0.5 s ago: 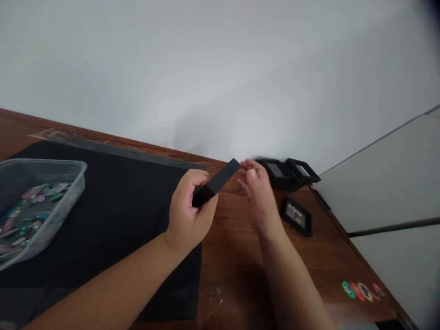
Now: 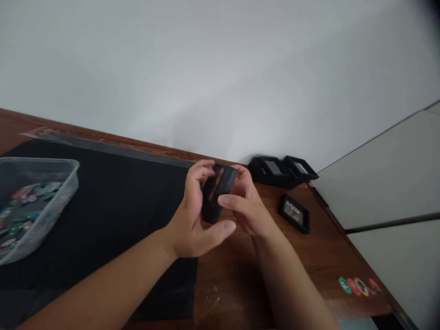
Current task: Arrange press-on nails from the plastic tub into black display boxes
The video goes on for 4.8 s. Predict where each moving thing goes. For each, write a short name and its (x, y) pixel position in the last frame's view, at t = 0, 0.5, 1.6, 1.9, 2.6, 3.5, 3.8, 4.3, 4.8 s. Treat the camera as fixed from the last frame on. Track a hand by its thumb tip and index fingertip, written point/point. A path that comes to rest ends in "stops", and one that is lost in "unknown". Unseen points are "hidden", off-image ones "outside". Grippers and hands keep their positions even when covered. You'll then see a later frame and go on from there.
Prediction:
black display box with clear window: (218, 192) (220, 209) (211, 208) (212, 209) (214, 205) (181, 193) stops
left hand: (231, 220)/(218, 176) (223, 219)/(225, 177) (208, 223)/(231, 193) (205, 224)/(227, 196) (199, 195)/(221, 171) (193, 171)/(198, 160) (191, 179)/(196, 167) (192, 174)/(187, 162) (188, 170)/(180, 152)
right hand: (218, 199)/(233, 169) (221, 228)/(225, 174) (208, 238)/(209, 176) (208, 239)/(210, 174) (218, 228)/(209, 173) (190, 214)/(196, 175) (186, 206)/(195, 181) (186, 212)/(200, 178) (183, 217)/(198, 179)

